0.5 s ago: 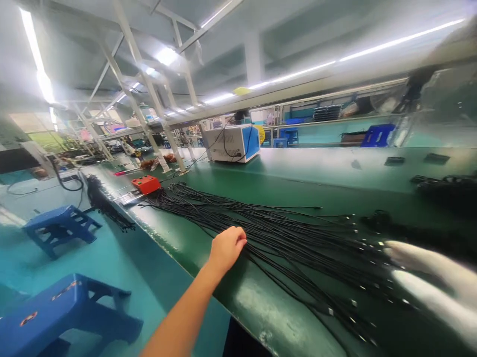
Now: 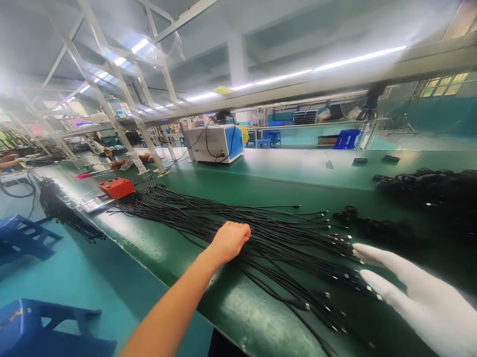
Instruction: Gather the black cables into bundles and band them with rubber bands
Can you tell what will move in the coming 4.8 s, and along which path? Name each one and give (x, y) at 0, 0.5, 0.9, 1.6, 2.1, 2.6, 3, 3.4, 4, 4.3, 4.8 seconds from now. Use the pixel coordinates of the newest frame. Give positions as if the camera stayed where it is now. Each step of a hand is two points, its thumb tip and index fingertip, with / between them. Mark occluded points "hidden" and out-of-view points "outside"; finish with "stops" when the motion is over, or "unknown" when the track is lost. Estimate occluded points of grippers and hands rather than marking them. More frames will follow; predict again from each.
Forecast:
black cable: (248, 239) (278, 210) (333, 284) (344, 265) (358, 298) (368, 282) (366, 307) (370, 304) (361, 317) (360, 308) (351, 297)
left hand: (244, 237)/(248, 240) (265, 202)/(272, 204) (334, 275)/(331, 290) (302, 272)/(305, 274) (335, 261)/(331, 266) (305, 265)/(307, 276) (346, 285)/(339, 281) (319, 259)/(320, 273) (346, 299)/(336, 290) (315, 263)/(317, 277) (332, 305)/(326, 313)
right hand: (363, 272)/(356, 248) (343, 280)/(318, 274) (343, 295)/(312, 304) (440, 234)/(418, 234) (373, 293)/(325, 288) (387, 252)/(358, 239) (382, 313)/(350, 306) (409, 309)/(357, 290) (378, 327)/(351, 316) (398, 315)/(360, 297) (344, 281)/(323, 268)

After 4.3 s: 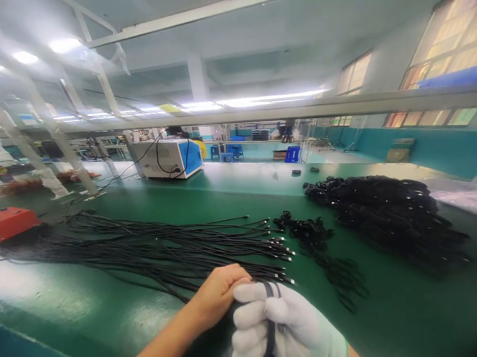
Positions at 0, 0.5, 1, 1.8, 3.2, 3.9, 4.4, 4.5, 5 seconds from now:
black cable: (271, 315) (269, 306) (262, 325) (258, 327) (270, 333) (274, 353) outside outside (257, 320)
left hand: (247, 279)/(250, 292) (256, 319)/(251, 329) (241, 301)/(249, 313) (254, 310)/(242, 307) (253, 331)/(258, 321) (259, 339)/(280, 328) (247, 334)/(269, 332) (247, 329)/(268, 330) (244, 304)/(264, 304)
right hand: (277, 315)/(265, 305) (260, 292)/(249, 283) unknown

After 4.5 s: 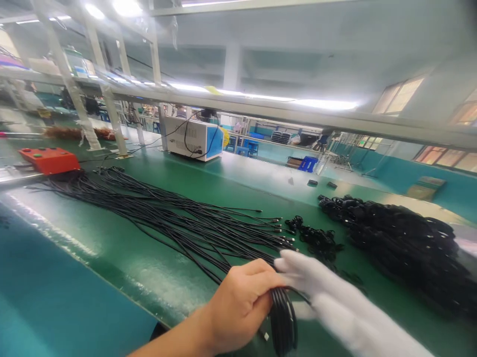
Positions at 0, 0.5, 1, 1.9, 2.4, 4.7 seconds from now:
black cable: (282, 319) (278, 291) (278, 290) (273, 286) (279, 281) (324, 271)
left hand: (273, 294)/(293, 299) (265, 277)/(285, 282) (265, 277)/(271, 269) (269, 270)/(265, 273) (260, 266)/(260, 272) (300, 242)/(306, 246)
right hand: (309, 300)/(290, 260) (270, 331)/(258, 280) (272, 291)/(259, 289) (261, 309)/(255, 286) (277, 276)/(263, 273) (341, 305)/(299, 270)

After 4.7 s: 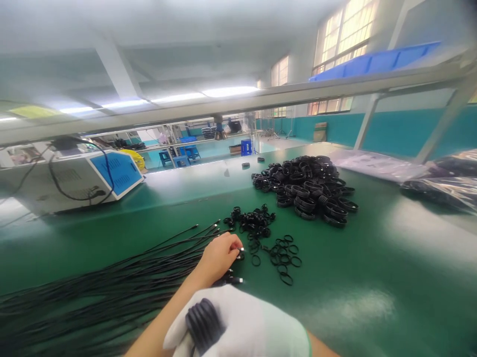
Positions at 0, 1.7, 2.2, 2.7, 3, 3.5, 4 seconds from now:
black cable: (204, 325) (207, 290) (207, 312) (209, 312) (207, 325) (201, 323) (200, 303)
black rubber band: hidden hidden (211, 344) (204, 335) (190, 323) hidden hidden
left hand: (232, 251)/(239, 251) (179, 348)/(195, 329) outside/(213, 294) (191, 335)/(196, 344) (187, 326)/(182, 314) (186, 314)/(204, 280) (193, 288)/(195, 293)
right hand: outside/(177, 347) (195, 329)/(192, 292) (201, 337)/(205, 273) (199, 355)/(193, 307) outside/(190, 317) (203, 353)/(184, 346) (188, 321)/(188, 300)

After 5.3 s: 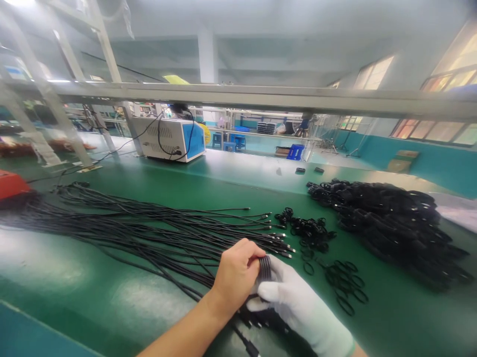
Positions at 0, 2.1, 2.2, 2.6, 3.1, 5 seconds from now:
black cable: (264, 273) hidden (280, 283) (267, 288) (255, 275) hidden
left hand: (248, 263)/(263, 262) (246, 256)/(248, 264) (246, 255)/(250, 261) (252, 280)/(262, 255) (252, 266)/(259, 256) (200, 262)/(204, 265)

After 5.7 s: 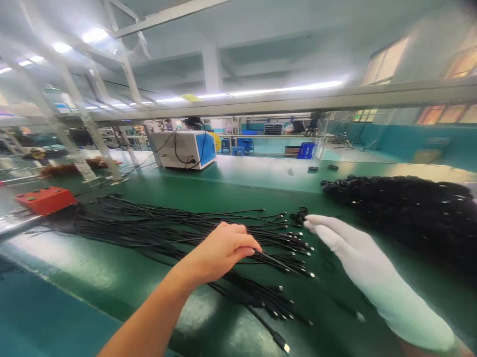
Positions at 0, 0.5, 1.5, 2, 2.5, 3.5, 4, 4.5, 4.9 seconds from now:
black cable: (264, 255) (287, 279) (290, 284) (302, 286) (299, 302) (292, 309) (297, 282) (285, 309) (282, 324)
left hand: (255, 247)/(265, 255) (283, 268)/(288, 283) (278, 266)/(272, 267) (277, 254)/(284, 267) (287, 280)/(281, 277) (279, 291)/(274, 288) (251, 284)/(253, 295) (268, 304)/(256, 310) (264, 283)/(270, 296)
right hand: (311, 232)/(300, 224) (283, 293)/(262, 307) (297, 264)/(271, 265) (310, 265)/(285, 260) (300, 299)/(273, 303) (299, 318)/(284, 311) (302, 263)/(291, 259) (281, 321)/(264, 315) (289, 322)/(271, 310)

